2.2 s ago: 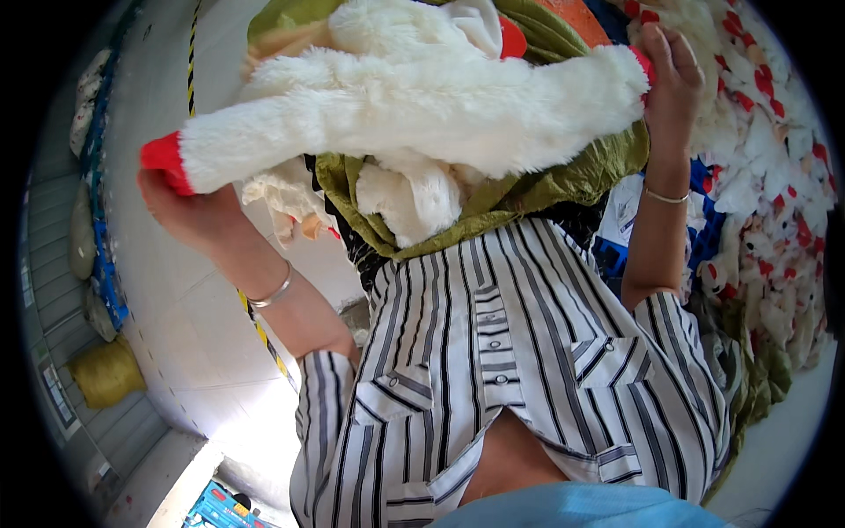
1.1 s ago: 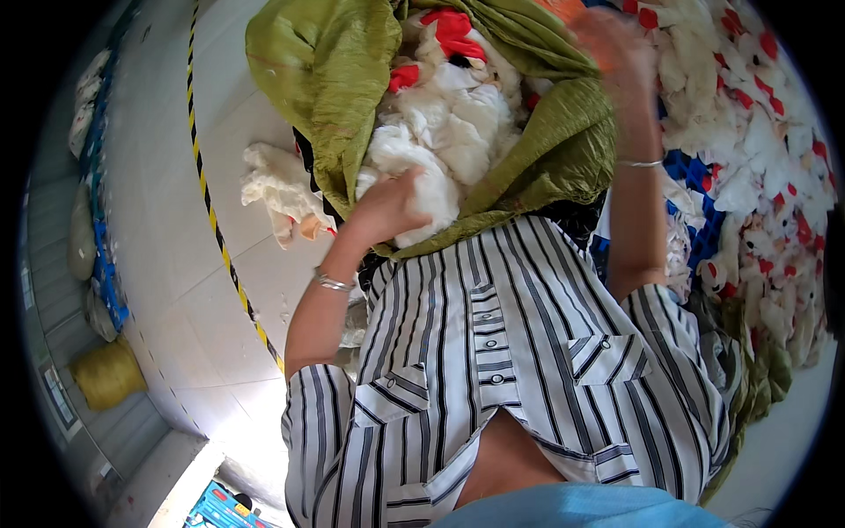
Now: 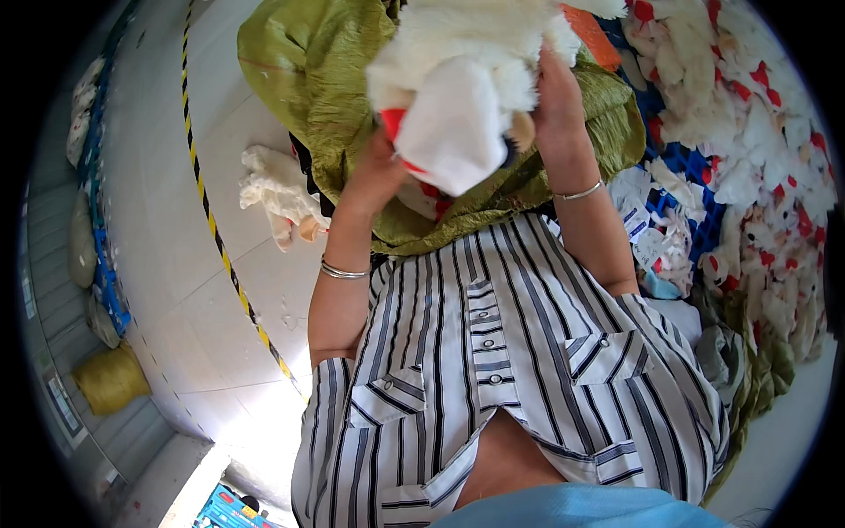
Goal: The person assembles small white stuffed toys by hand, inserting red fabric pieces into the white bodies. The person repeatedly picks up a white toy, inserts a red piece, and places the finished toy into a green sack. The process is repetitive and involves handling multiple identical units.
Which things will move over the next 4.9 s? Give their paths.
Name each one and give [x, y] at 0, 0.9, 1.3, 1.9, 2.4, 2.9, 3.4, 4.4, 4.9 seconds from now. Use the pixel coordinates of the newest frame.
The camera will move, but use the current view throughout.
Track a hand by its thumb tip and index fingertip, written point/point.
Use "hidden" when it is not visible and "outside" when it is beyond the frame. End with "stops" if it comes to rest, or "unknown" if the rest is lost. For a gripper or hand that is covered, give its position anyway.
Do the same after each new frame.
white plush lamb skin with red paws: [456, 79] [434, 126] [417, 177] [433, 201] [390, 137] [418, 145] [419, 159] [416, 167] [411, 162]
left hand: [433, 140]/[427, 112] [385, 200]/[434, 142] [335, 129]/[357, 95] [372, 157]/[380, 128] [171, 181]/[192, 146] [246, 205]/[245, 212] [320, 153]/[318, 145] [391, 132]/[393, 137] [353, 95]/[373, 93]
right hand: [531, 43]/[503, 24] [456, 108]/[442, 68] [448, 187]/[411, 173] [422, 131]/[402, 100] [569, 31]/[554, 20] [563, 28]/[546, 29] [463, 46]/[476, 59] [437, 101]/[447, 95] [367, 156]/[395, 149]

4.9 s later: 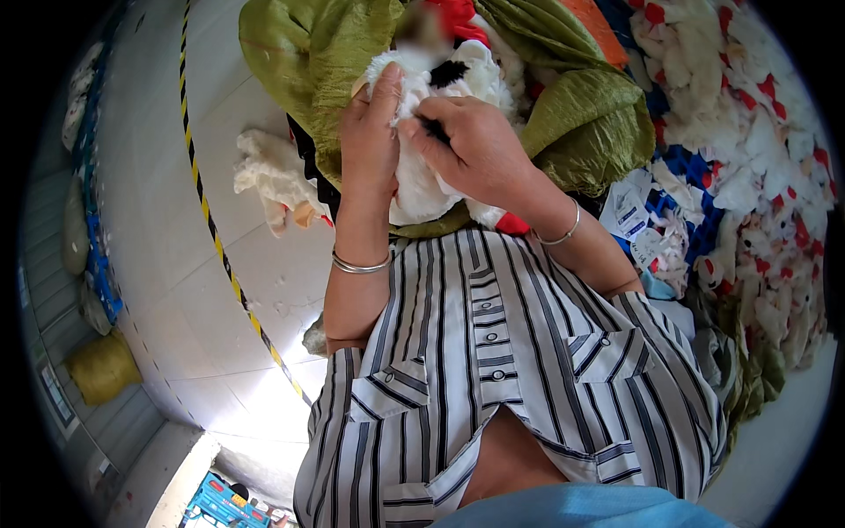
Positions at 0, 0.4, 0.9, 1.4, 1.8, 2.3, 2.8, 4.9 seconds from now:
white plush lamb skin with red paws: [438, 145] [420, 136] [440, 135] [464, 130] [464, 127] [451, 125] [453, 87] [442, 127]
left hand: [386, 64]/[405, 65] [335, 73]/[354, 62] [382, 66]/[405, 63] [398, 62]/[417, 72] [398, 62]/[416, 70] [411, 109]/[413, 90] [422, 59]/[411, 53] [463, 106]/[457, 83]
right hand: [400, 133]/[429, 128] [495, 82]/[496, 103] [463, 162]/[453, 135] [498, 144]/[494, 144] [595, 51]/[578, 51] [600, 71]/[571, 62] [530, 33]/[514, 30] [485, 90]/[469, 75]

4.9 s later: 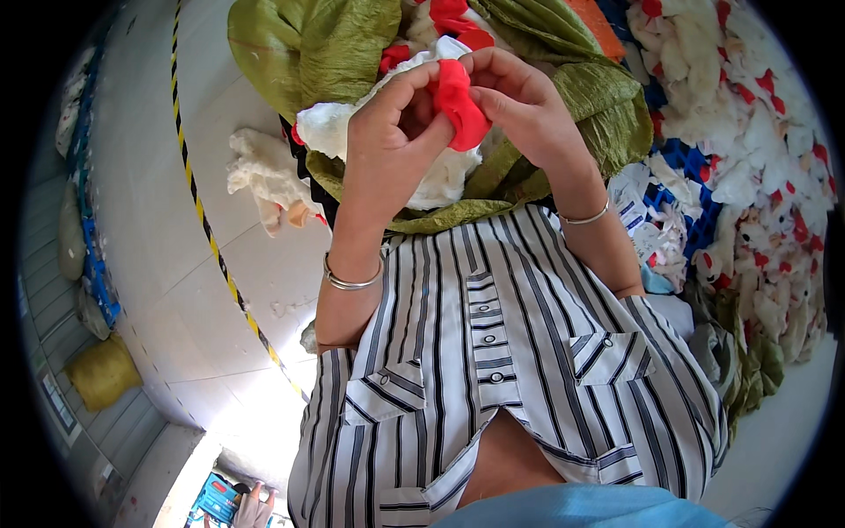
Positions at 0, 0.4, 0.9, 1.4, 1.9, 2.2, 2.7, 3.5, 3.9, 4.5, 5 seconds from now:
white plush lamb skin with red paws: [425, 132] [434, 139] [434, 135] [432, 132] [436, 144] [414, 128] [436, 116] [422, 136] [452, 127] [430, 125] [441, 104]
left hand: [448, 107]/[441, 81] [407, 102]/[401, 93] [432, 111]/[432, 93] [422, 105]/[424, 93] [420, 110]/[412, 102] [453, 139]/[450, 129] [330, 147]/[328, 133] [357, 101]/[354, 93] [428, 110]/[422, 88] [401, 150]/[403, 136] [170, 188]/[174, 165]
right hand: [473, 88]/[455, 71] [505, 75]/[498, 66] [464, 122]/[453, 95] [475, 111]/[467, 94] [495, 64]/[510, 59] [497, 117]/[489, 90] [623, 63]/[609, 56] [448, 154]/[460, 112] [456, 120]/[452, 90] [463, 118]/[470, 114] [664, 50]/[654, 38]

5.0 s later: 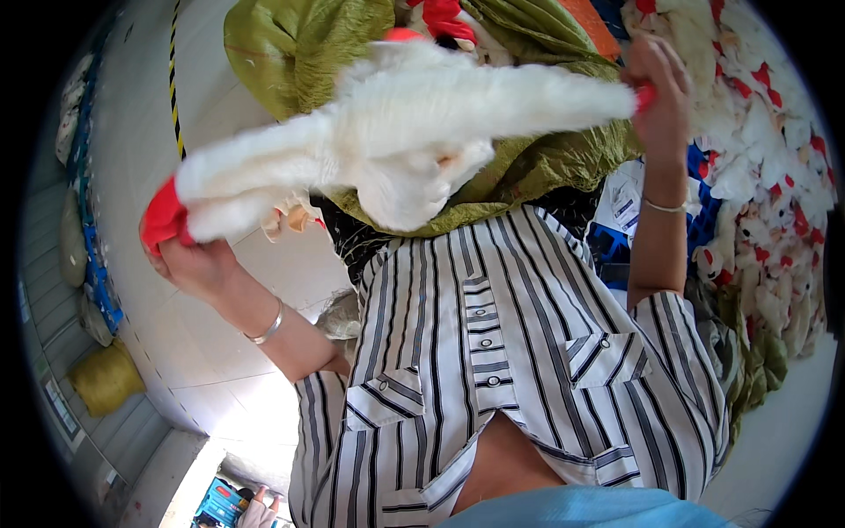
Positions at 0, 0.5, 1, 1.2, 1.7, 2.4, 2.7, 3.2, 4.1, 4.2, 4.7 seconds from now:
white plush lamb skin with red paws: [409, 125] [419, 85] [422, 70] [425, 76] [440, 70] [439, 76] [441, 83] [528, 60] hidden hidden hidden
white plush lamb skin with red paws: hidden hidden hidden hidden [469, 132] hidden hidden hidden [414, 71] [423, 89] [335, 117]
left hand: [165, 214]/[166, 191] [303, 5]/outside [398, 122]/[396, 122] [412, 130]/[413, 131] [327, 132]/[337, 136] [371, 101]/[374, 102] [387, 103]/[394, 100] [307, 97]/[316, 104] [363, 144]/[382, 138] [360, 135]/[399, 123] [293, 134]/[316, 94]

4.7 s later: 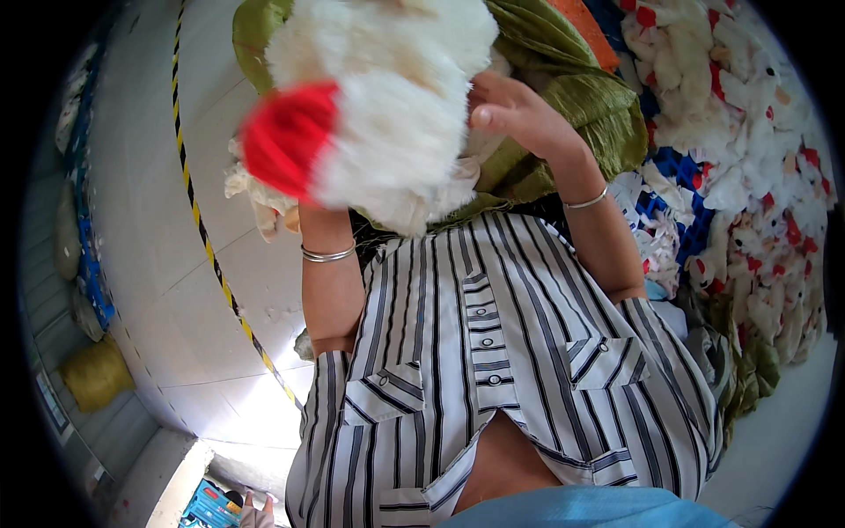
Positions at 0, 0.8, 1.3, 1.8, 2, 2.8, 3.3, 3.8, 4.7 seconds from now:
white plush lamb skin with red paws: [383, 99] [453, 60] [523, 27] outside [486, 11] [494, 18] [492, 52] [488, 50] [477, 46]
left hand: [341, 109]/[360, 79] [349, 25]/[359, 4] outside outside [265, 32]/[277, 20] [340, 48]/[327, 40] [450, 2]/[451, 26] [442, 17]/[438, 35] outside/[399, 5]
right hand: [473, 104]/[445, 86] [499, 35]/[454, 24] outside outside outside outside outside outside outside/[457, 11]

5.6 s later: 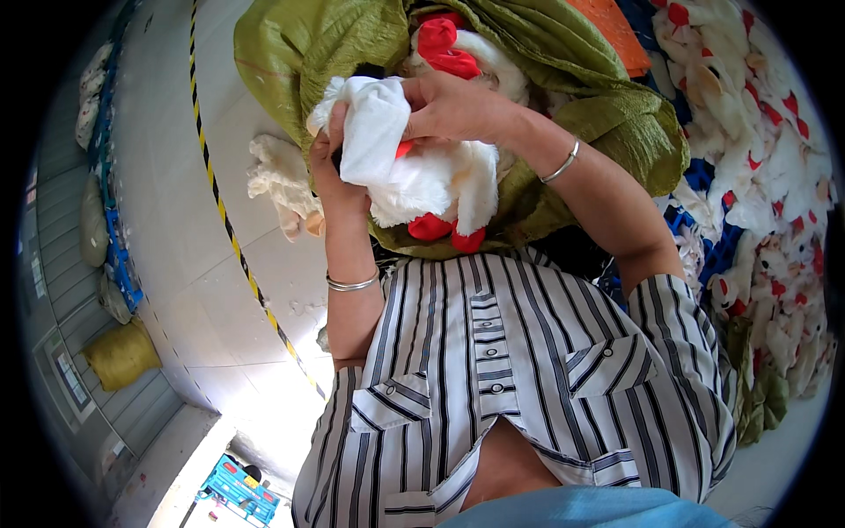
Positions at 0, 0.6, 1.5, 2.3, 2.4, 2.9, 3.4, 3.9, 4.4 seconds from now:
white plush lamb skin with red paws: [409, 156] [411, 139] [424, 97] [431, 87] [427, 91] [402, 106] [397, 107] [436, 105] [419, 141]
left hand: [333, 109]/[355, 100] [362, 112]/[366, 113] [409, 140]/[381, 108] [381, 138]/[368, 111] [395, 144]/[380, 121] [389, 167]/[356, 123] [449, 133]/[448, 84] [499, 132]/[489, 98] [389, 120]/[388, 95]
right hand: [381, 133]/[379, 132] [435, 15]/[422, 26] outside [447, 17]/[442, 29] [446, 17]/[439, 30] [419, 40]/[413, 48] [468, 86]/[446, 88] [458, 76]/[439, 89] [425, 60]/[404, 55]

